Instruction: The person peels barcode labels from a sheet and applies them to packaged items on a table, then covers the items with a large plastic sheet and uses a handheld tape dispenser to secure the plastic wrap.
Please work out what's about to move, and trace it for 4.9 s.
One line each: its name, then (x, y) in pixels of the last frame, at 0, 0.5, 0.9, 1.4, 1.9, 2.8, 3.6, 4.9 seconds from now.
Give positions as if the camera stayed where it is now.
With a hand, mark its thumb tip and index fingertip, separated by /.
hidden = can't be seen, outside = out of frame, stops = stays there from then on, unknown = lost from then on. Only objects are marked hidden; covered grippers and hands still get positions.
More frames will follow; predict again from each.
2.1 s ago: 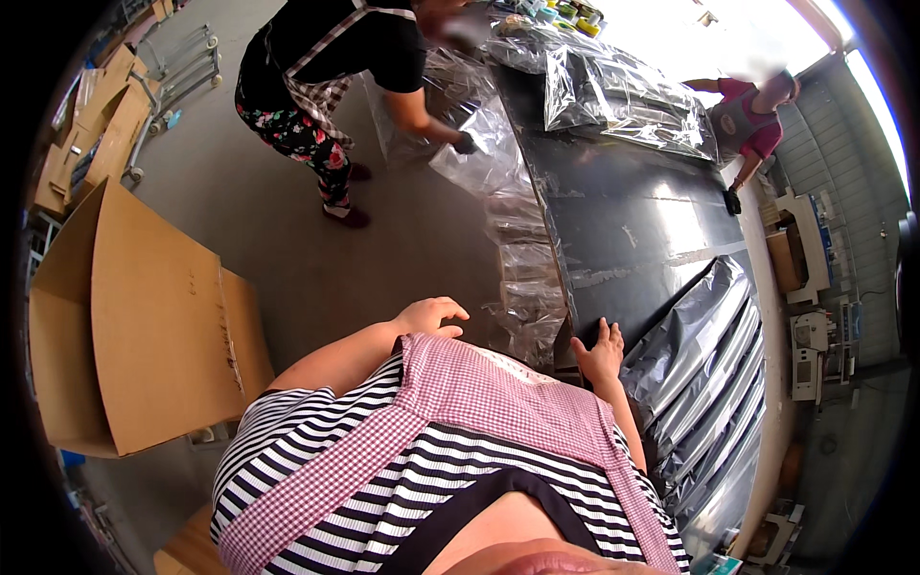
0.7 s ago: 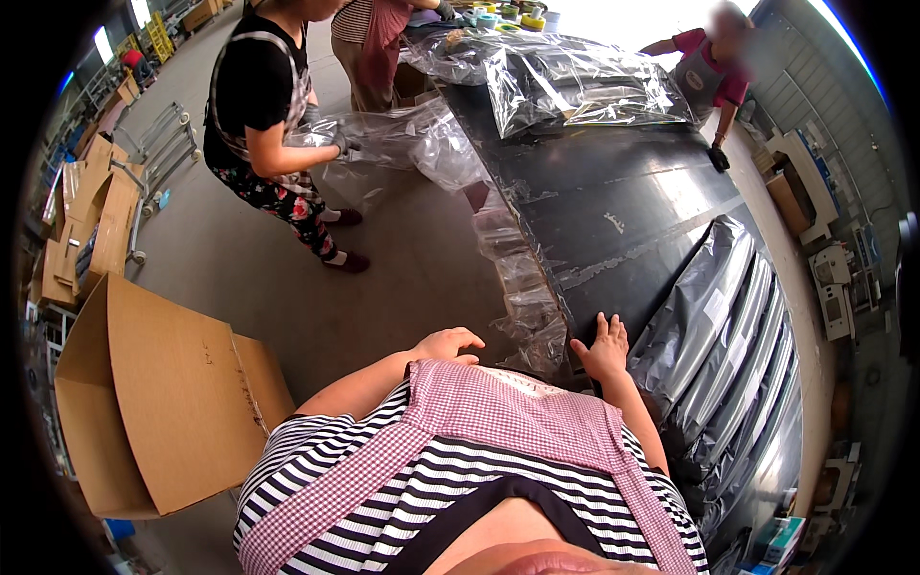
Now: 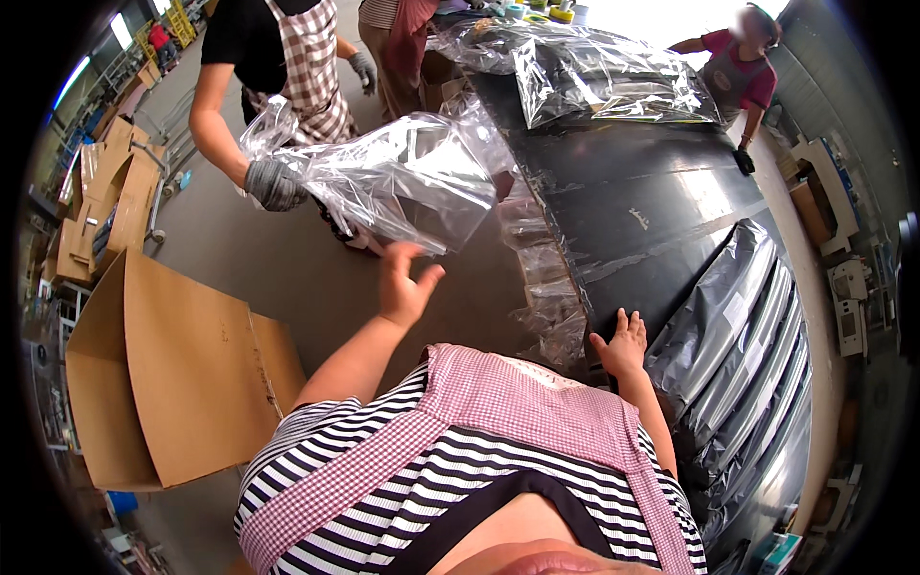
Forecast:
large clear plastic sheet: (395, 175) (422, 225) (453, 202) (527, 179) (575, 197) (653, 198) (649, 235) (691, 230)
left hand: (434, 271)/(416, 257) (334, 261)/(364, 241) (422, 236)/(418, 209) (497, 201)/(466, 155) (554, 239)/(503, 171) (705, 350)/(758, 275) (462, 247)/(466, 244) (615, 285)/(617, 222)
right hand: (592, 337)/(623, 308) (552, 323)/(601, 270) (507, 338)/(507, 286) (566, 309)/(569, 273) (676, 295)/(669, 295) (686, 305)/(678, 306) (711, 319)/(686, 319) unknown

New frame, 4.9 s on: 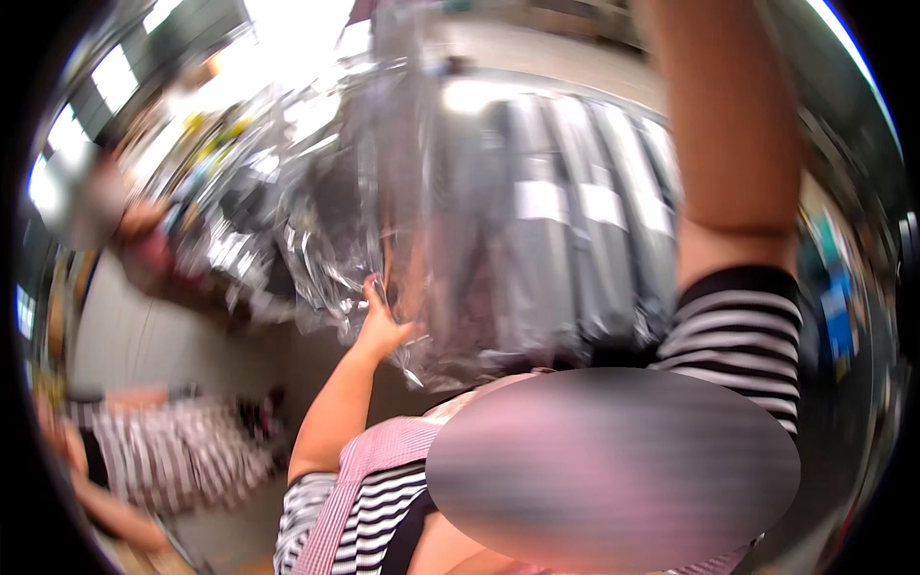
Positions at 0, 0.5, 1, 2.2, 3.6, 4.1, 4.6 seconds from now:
large clear plastic sheet: (424, 216) (633, 180) (589, 166) (859, 201) (770, 297) (762, 308) (777, 309)
left hand: (421, 329)/(374, 286) (363, 16)/(363, 26) (454, 301)/(476, 321) unknown

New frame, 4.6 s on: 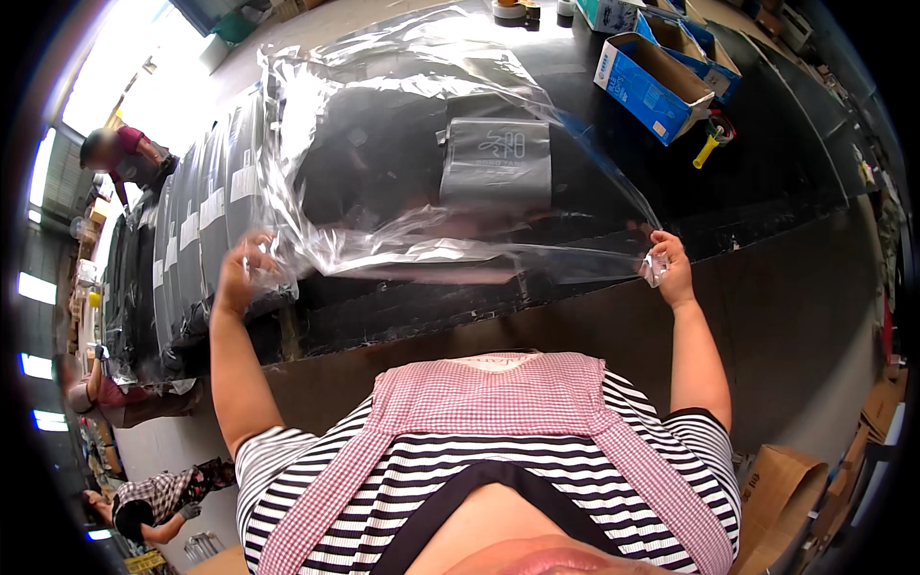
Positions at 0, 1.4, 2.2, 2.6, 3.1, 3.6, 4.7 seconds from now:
large clear plastic sheet: (431, 165) (463, 231) (476, 231) (476, 227) (452, 179) (442, 188) (442, 188)
left hand: (265, 261)/(276, 263) (298, 333)/(324, 348) (322, 356)/(320, 287) (324, 364)/(314, 289) (365, 289)/(356, 268) (430, 281)/(395, 270) (430, 278)/(395, 268)
right hand: (648, 258)/(651, 254) (635, 278)/(645, 255) (616, 271)/(640, 230) (616, 296)/(647, 246) (594, 119)/(592, 106) (529, 20)/(524, 10) (529, 17)/(530, 16)

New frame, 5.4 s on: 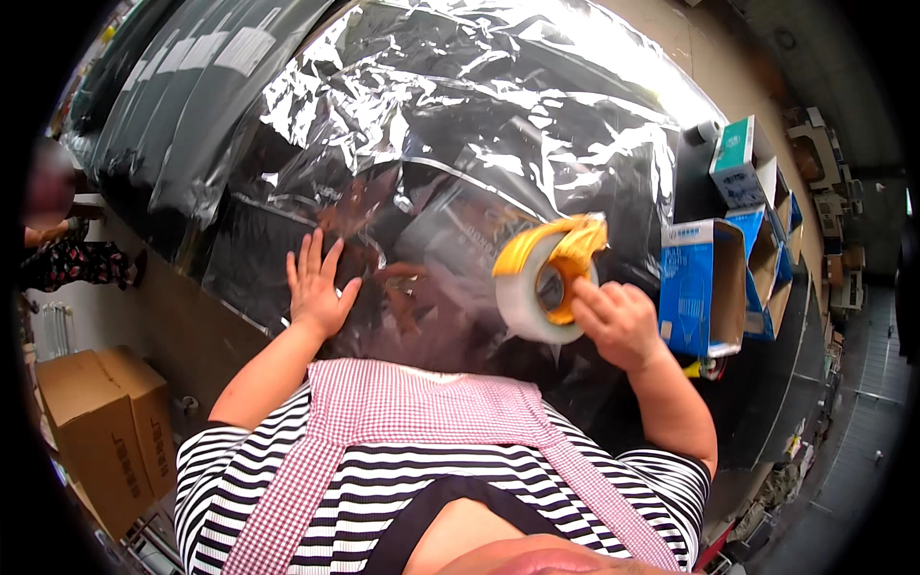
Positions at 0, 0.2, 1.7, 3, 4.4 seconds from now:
large clear plastic sheet: (453, 187) (453, 187) (441, 204) (446, 232) (419, 211)
yellow tape dispenser with clear tape roll: (549, 280) (516, 376) (495, 426) (496, 492) (541, 487)
left hand: (354, 283)/(338, 241) (359, 274)/(342, 234) (300, 276)/(294, 237) (242, 283)/(249, 243) (542, 325)/(570, 296)
right hand: (589, 313)/(581, 302) (561, 379)/(553, 370) (542, 411)/(549, 389) (518, 477)/(526, 450) (513, 473)/(521, 446)

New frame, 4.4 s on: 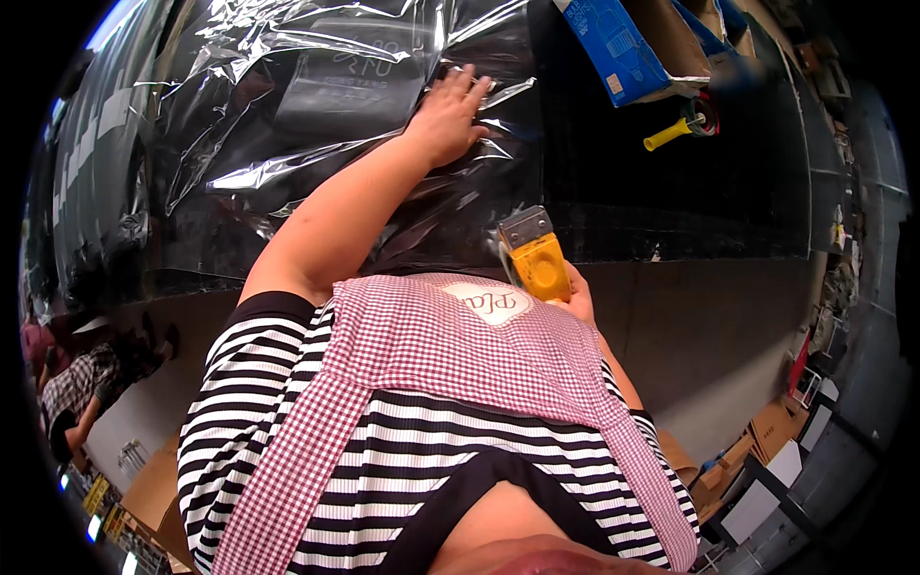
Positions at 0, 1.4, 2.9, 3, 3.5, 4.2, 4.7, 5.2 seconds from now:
large clear plastic sheet: (352, 122) (352, 125) (380, 102) (376, 110) (385, 82) (448, 49) (457, 43) (393, 47)
yellow tape dispenser with clear tape roll: (533, 259) (438, 237) (416, 253) (418, 255) (417, 254) (426, 249) stops
left hand: (487, 127)/(495, 84) (238, 241)/(250, 228) (134, 125)/(144, 120) (146, 128)/(169, 132) (221, 119)/(222, 114) (298, 8)/(311, 0) outside (210, 65)/(218, 59)
right hand: (536, 298)/(535, 267) (464, 271)/(456, 242) (439, 295)/(440, 256) (440, 297)/(442, 258) (441, 296)/(441, 253) (445, 293)/(445, 253) stops

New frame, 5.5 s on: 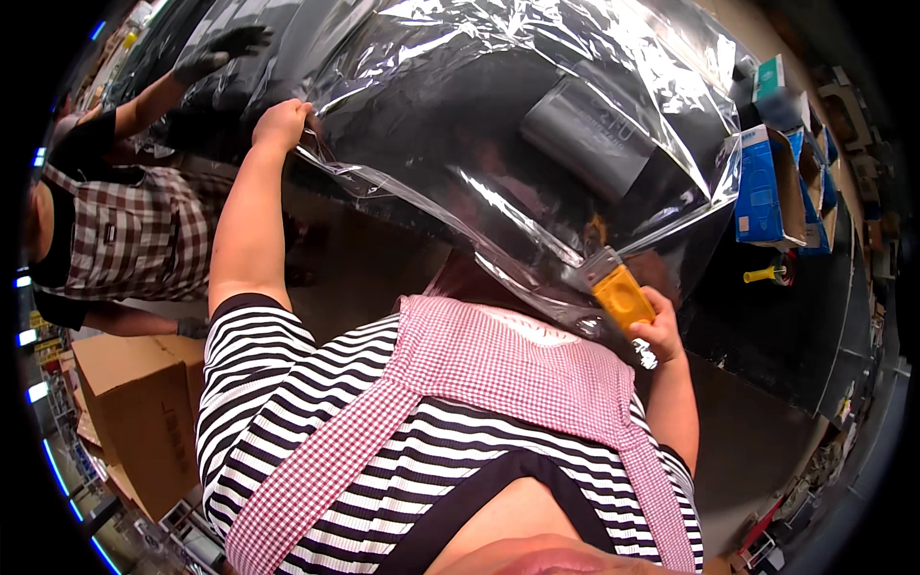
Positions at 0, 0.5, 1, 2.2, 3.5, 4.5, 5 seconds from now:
large clear plastic sheet: (525, 137) (495, 143) (506, 139) (463, 125) stops
yellow tape dispenser with clear tape roll: (617, 293) (639, 287) (648, 287) (636, 255) (452, 231) (449, 253) (452, 257)
left hand: (311, 103)/(302, 113) (309, 156)/(305, 143) (347, 180)/(345, 167) (547, 285)/(546, 241) (388, 197)/(403, 208) (392, 235)/(403, 232) (399, 234)/(409, 233)
right hand: (631, 327)/(625, 301) (652, 314)/(648, 292) (651, 317)/(653, 293) (669, 282)/(632, 238) (481, 247)/(458, 222) (480, 278)/(467, 253) (484, 280)/(468, 256)

